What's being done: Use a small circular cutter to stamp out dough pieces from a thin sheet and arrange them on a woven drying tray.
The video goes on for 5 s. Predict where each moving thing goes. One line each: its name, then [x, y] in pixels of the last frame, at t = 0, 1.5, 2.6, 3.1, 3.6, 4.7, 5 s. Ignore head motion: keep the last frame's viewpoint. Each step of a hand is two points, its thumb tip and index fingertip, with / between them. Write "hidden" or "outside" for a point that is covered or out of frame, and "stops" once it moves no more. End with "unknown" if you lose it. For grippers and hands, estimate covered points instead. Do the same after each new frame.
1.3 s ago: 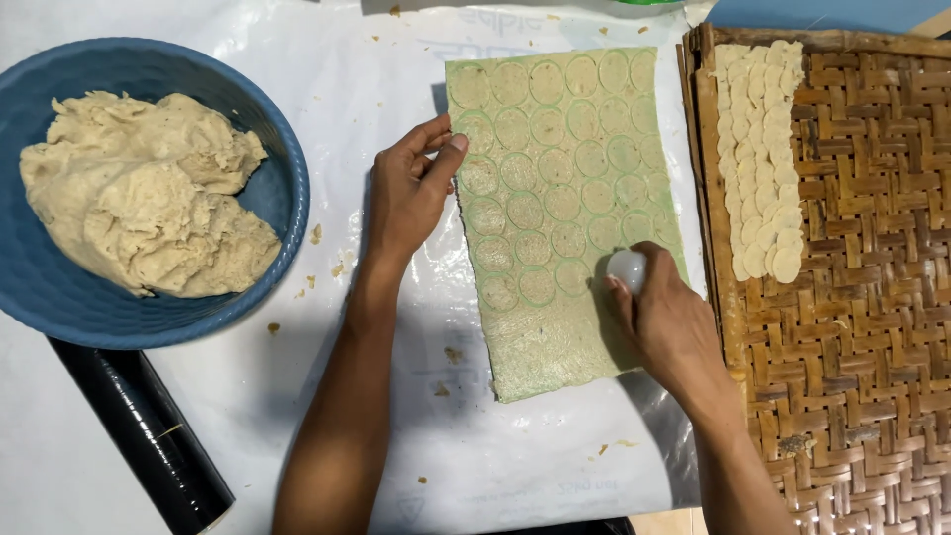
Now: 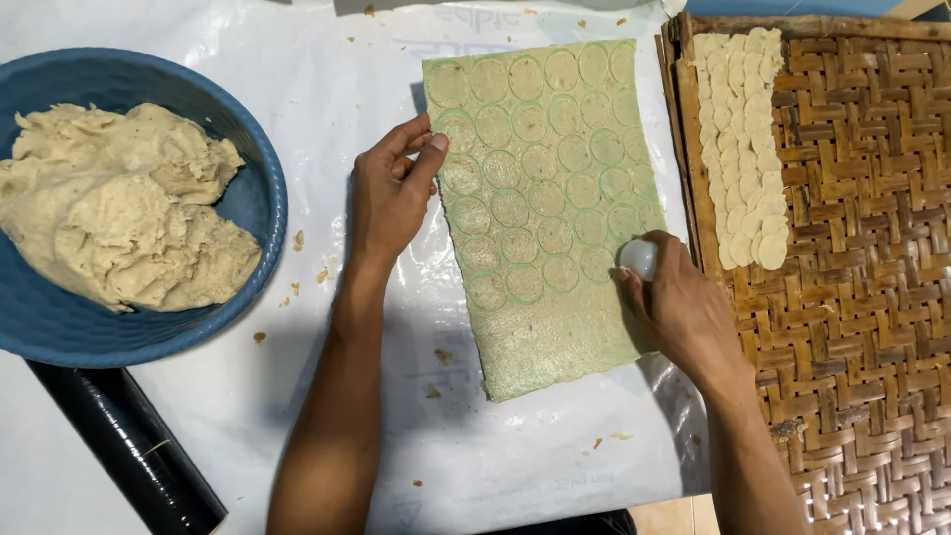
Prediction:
small white circular cutter: [637, 259] [663, 251] [512, 286] [481, 293] [505, 332] [519, 285] [519, 284]
green sheet with thin dough: [547, 215] [540, 215] [551, 173] [544, 181] stops
left hand: [441, 142]/[430, 124] [436, 145]/[427, 126] [413, 138]/[419, 119] [414, 146]/[416, 122] [415, 150]/[412, 125] stops
right hand: [627, 270]/[648, 246] [647, 263]/[678, 259] [504, 304]/[529, 263] [467, 304]/[500, 265] [496, 345]/[520, 304] [508, 295]/[535, 265] [505, 293]/[537, 265]

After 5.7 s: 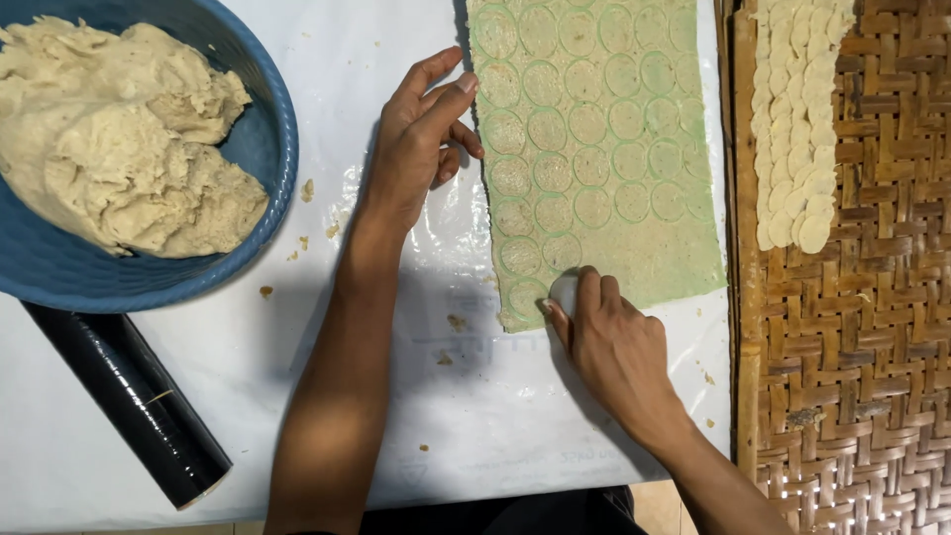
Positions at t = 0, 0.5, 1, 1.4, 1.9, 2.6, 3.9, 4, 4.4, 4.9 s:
small white circular cutter: [566, 291] [616, 274] [605, 241] [604, 246] [645, 293] [601, 284] [638, 243] [637, 247] [678, 257] [693, 250]
green sheet with thin dough: [593, 137] [593, 137] [593, 137] [593, 137] [593, 137] [593, 137] [593, 137] [593, 137] [587, 146] [545, 127]
left hand: [468, 88]/[462, 54] [468, 87]/[461, 56] [471, 83]/[467, 50] [472, 83]/[465, 56] [476, 78]/[470, 44] [475, 84]/[470, 52] [475, 76]/[465, 52] [474, 76]/[465, 51] [468, 87]/[469, 68] [427, 70]/[403, 39]
right hand: [551, 300]/[591, 277] [601, 283]/[628, 261] [584, 243]/[625, 238] [595, 255]/[623, 234] [634, 301]/[663, 268] [587, 294]/[625, 272] [627, 251]/[655, 235] [627, 253]/[650, 238] [668, 261]/[690, 248] [677, 253]/[704, 234]

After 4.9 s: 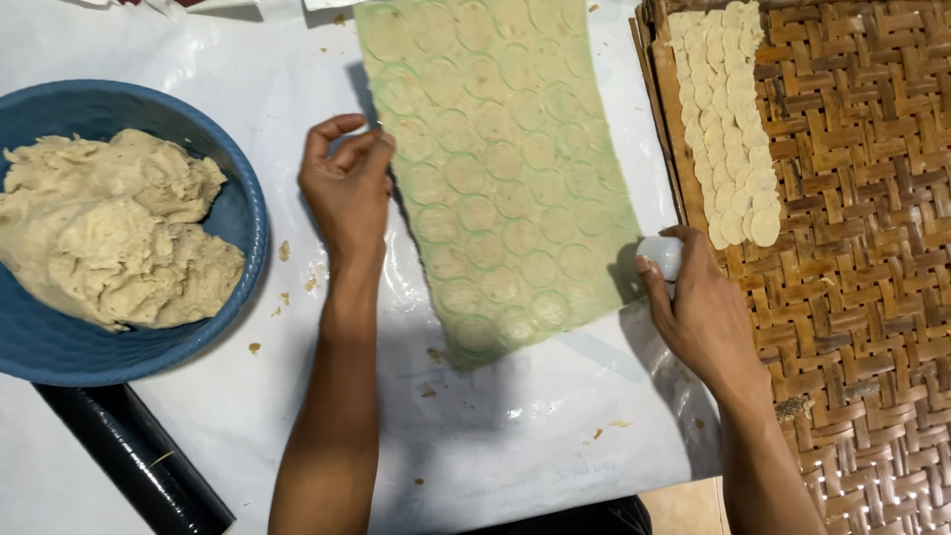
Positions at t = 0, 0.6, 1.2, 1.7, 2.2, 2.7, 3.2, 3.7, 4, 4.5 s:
small white circular cutter: [660, 257] [597, 248] [685, 236] [572, 291] [576, 291] [615, 282] [658, 292] [652, 351] [643, 354] [638, 350]
green sheet with thin dough: [501, 171] [489, 167] [491, 167] [492, 168] [490, 164] [497, 168] [513, 171] [523, 176] [523, 167] [523, 167]
left hand: [387, 143]/[363, 122] [365, 131]/[361, 117] [364, 132]/[361, 117] [366, 131]/[363, 115] [366, 131]/[362, 113] [369, 129]/[367, 109] [375, 137]/[382, 121] [357, 140]/[368, 73] [363, 126]/[382, 96] [384, 141]/[387, 138]
right hand: [645, 262]/[668, 240] [583, 251]/[616, 238] [670, 241]/[695, 222] [562, 302]/[587, 268] [569, 300]/[595, 273] [600, 287]/[634, 275] [642, 297]/[670, 277] [644, 355]/[663, 336] [634, 359]/[650, 339] [630, 356]/[643, 337]

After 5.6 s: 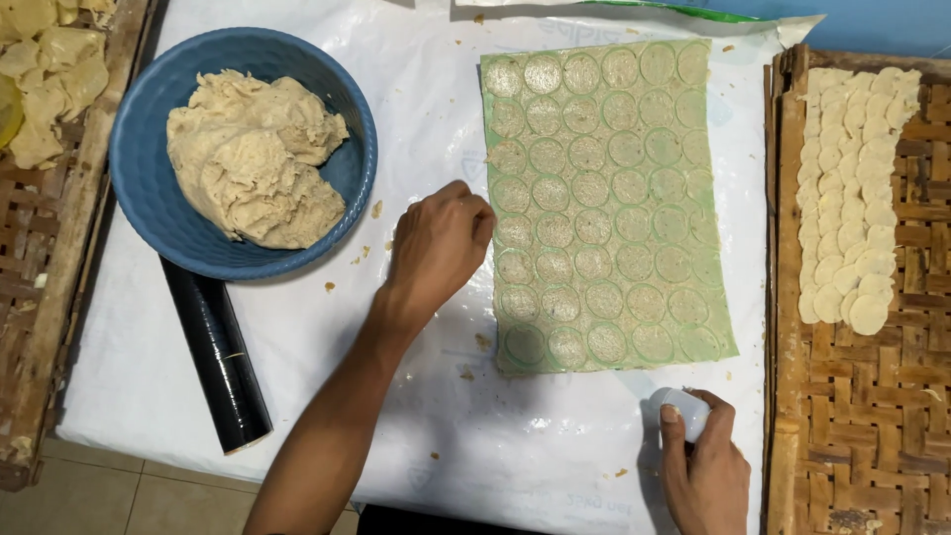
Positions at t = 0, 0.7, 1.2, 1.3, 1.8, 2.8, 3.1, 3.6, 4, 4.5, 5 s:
small white circular cutter: [681, 413] [674, 405] [685, 390] [714, 365] [721, 396] [758, 208] [727, 165] stops
green sheet with thin dough: [606, 208] [606, 208] [606, 208] [606, 208] [606, 208] [582, 223] [567, 224] [571, 236] [586, 242] [586, 244] [592, 248]
round dough piece: [551, 193] [551, 193] [551, 193] [551, 193] [551, 193] [551, 193] [551, 193] [551, 193] [551, 193] [551, 193] [543, 247]
left hand: [482, 220]/[482, 224] [190, 155]/[204, 144] [149, 175]/[159, 135] [282, 175]/[308, 175] [427, 111]/[429, 109] [465, 168]/[489, 164] [438, 184]/[460, 170] [445, 189]/[472, 174] [447, 194]/[472, 187] [449, 198]/[464, 204] [460, 202]/[474, 204]
right hand: [672, 411]/[697, 400] [664, 402]/[690, 393] [671, 391]/[698, 377] [696, 365]/[733, 355] [707, 396]/[735, 382] [735, 211]/[775, 198] [709, 172]/[766, 124] [556, 252]/[542, 222] [552, 253]/[544, 235] [558, 249]/[550, 237] [552, 248]/[554, 237]

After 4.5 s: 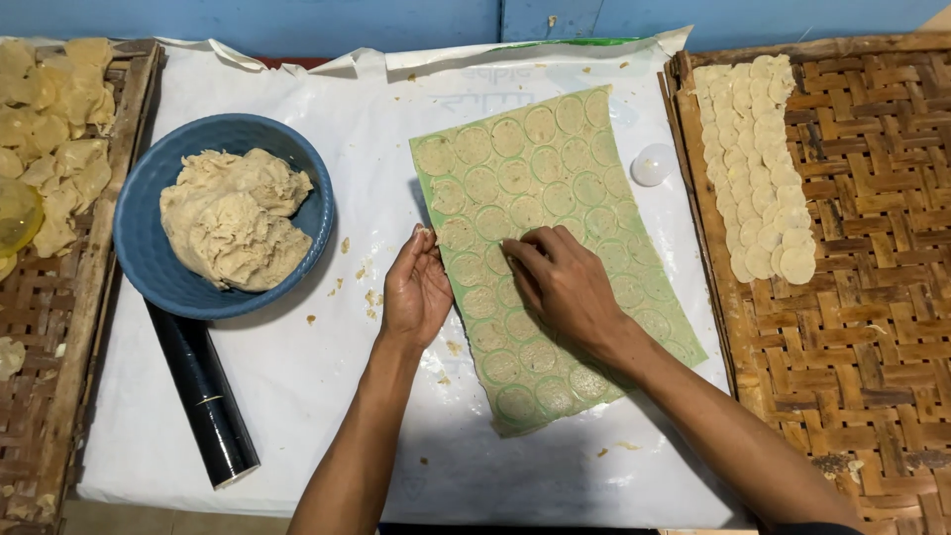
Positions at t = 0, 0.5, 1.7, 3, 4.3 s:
round dough piece: [499, 260] [500, 259] [752, 163] [816, 53] [810, 76]
left hand: [415, 233]/[429, 236] [424, 234]/[436, 233] [426, 255]/[435, 250] [427, 245]/[439, 235] [425, 239]/[451, 222]
right hand: [515, 260]/[506, 251] [509, 259]/[509, 250] [761, 169]/[765, 154] [811, 46]/outside [464, 273]/[466, 262]

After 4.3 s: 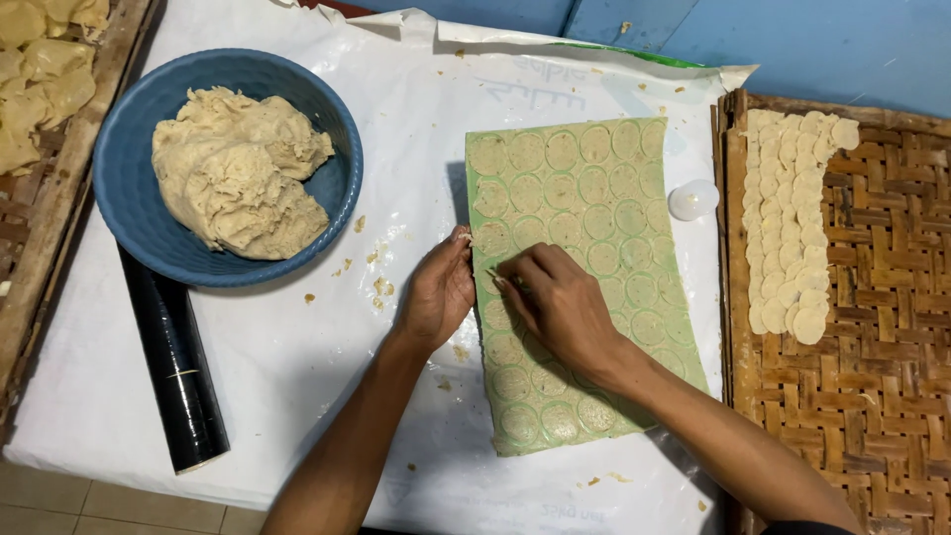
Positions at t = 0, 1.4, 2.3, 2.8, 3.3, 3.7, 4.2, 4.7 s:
round dough piece: [496, 276] [853, 170] [855, 157] stops
round dough piece: [493, 238] [493, 238] [493, 238] [493, 238] [499, 236] [493, 250] [697, 251] [863, 179]
left hand: [458, 234]/[489, 219] [464, 248]/[470, 244] [457, 236]/[483, 220] [461, 232]/[481, 223] [465, 232]/[487, 222] [463, 234]/[488, 220] [447, 249]/[478, 232] [440, 249]/[472, 229]
right hand: [499, 279]/[502, 267] [886, 166]/[890, 166] [616, 241]/[611, 215] [509, 243]/[502, 225] [504, 236]/[509, 227] [516, 256]/[515, 253] [723, 247]/[724, 236] [888, 169]/[893, 170]

